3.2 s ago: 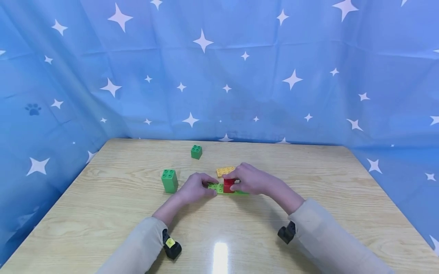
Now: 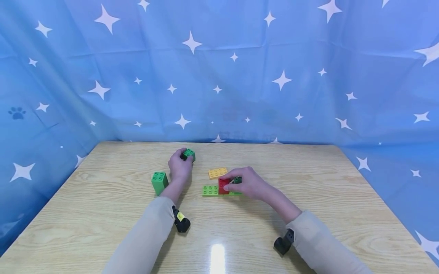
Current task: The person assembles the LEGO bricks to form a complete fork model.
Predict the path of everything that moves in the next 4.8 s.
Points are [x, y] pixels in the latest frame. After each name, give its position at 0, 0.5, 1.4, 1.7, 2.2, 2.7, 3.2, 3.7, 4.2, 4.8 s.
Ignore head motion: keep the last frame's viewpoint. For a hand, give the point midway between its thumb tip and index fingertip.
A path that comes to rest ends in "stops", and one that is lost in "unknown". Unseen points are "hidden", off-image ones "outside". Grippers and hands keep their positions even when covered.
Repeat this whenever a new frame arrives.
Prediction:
small green square brick: [189, 155] [197, 161] [202, 185] [204, 186] [206, 186] stops
left hand: [194, 152] [202, 159] [205, 183] [207, 184] [210, 183] [211, 183] stops
right hand: [227, 184] [227, 184] [227, 184] [228, 184] [228, 184] [227, 184] [228, 183] [227, 183] [228, 184] [231, 165]

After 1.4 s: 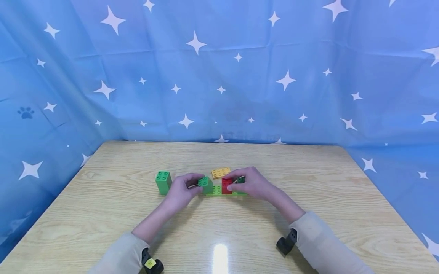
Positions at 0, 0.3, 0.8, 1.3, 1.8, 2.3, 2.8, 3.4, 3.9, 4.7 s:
left hand: [208, 183] [210, 184] [213, 182] [215, 183] [217, 183] [218, 184] [218, 183] [218, 183] [226, 184] [232, 185]
right hand: [231, 184] [231, 184] [231, 184] [230, 184] [231, 183] [231, 183] [231, 184] [234, 165] [232, 168] [234, 171]

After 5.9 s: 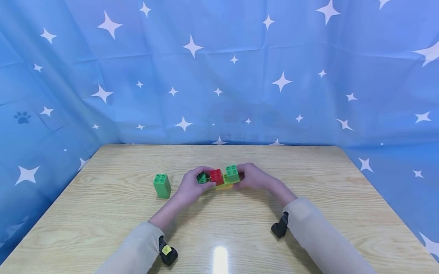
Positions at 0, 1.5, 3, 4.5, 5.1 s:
small green square brick: [202, 179] [209, 176] [212, 177] [208, 179] [208, 179]
left hand: [221, 178] [227, 177] [225, 181] [198, 166] [167, 175]
right hand: [238, 184] [232, 177] [232, 181] [228, 177] [228, 181]

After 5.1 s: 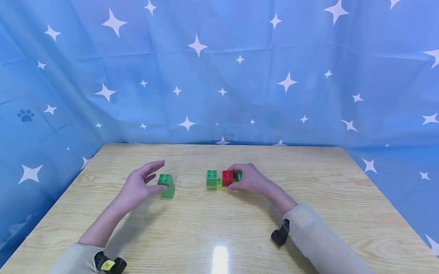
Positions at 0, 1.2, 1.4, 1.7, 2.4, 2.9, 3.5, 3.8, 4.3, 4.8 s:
red square brick: [228, 177] [230, 172] [230, 169] [231, 166] [227, 168] [223, 167] [222, 168] [221, 168] [220, 168] [217, 169]
small green square brick: [212, 179] [213, 170] [214, 165] [214, 162] [210, 164] [205, 164] [204, 166] [202, 166] [201, 166] [199, 168]
small green square brick: [238, 177] [241, 173] [242, 170] [245, 168] [241, 169] [237, 168] [235, 168] [234, 167] stops
long lime green plate: [224, 186] [225, 181] [225, 177] [226, 175] [223, 176] [219, 176] [219, 177] [218, 178] [217, 177] [215, 177]
short yellow plate: [226, 189] [226, 184] [226, 180] [226, 177] [221, 179] [218, 179] stops
tall green brick: [166, 186] [183, 187] [189, 187] [199, 187] [216, 188] stops
left hand: [171, 175] [186, 182] [192, 182] [203, 182] [220, 182] [212, 162] [222, 166] [220, 167] [219, 167] [218, 169]
right hand: [232, 181] [233, 175] [234, 172] [235, 169] [231, 171] [226, 171] [225, 172] stops

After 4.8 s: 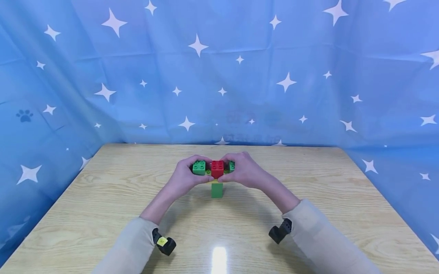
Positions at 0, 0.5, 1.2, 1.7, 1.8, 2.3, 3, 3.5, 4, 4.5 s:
red square brick: [217, 169] [217, 169] [217, 169] [217, 170] [217, 170] [216, 169] [218, 157] [220, 153] [221, 156] [221, 161]
small green square brick: [199, 168] [199, 169] [199, 168] [200, 171] [200, 171] [198, 169] [201, 157] [205, 153] [207, 156] [207, 161]
small green square brick: [232, 166] [232, 166] [232, 165] [235, 168] [235, 168] [235, 168] [234, 157] [236, 152] [235, 156] [235, 161]
long lime green plate: [215, 177] [215, 177] [214, 178] [217, 180] [217, 180] [216, 179] [218, 167] [220, 161] [221, 163] [221, 167]
short yellow plate: [215, 181] [217, 181] [216, 181] [217, 182] [217, 182] [216, 182] [218, 170] [220, 165] [221, 166] [221, 171]
tall green brick: [217, 189] [217, 189] [217, 189] [217, 189] [217, 189] [217, 190] [218, 183] [220, 179] [221, 180] [221, 184]
left hand: [218, 170] [218, 170] [215, 165] [193, 168] [196, 171] [200, 170] [203, 158] [207, 155] [208, 158] [209, 164]
right hand: [223, 174] [223, 174] [222, 169] [246, 166] [247, 168] [245, 171] [244, 159] [244, 155] [244, 160] [245, 165]

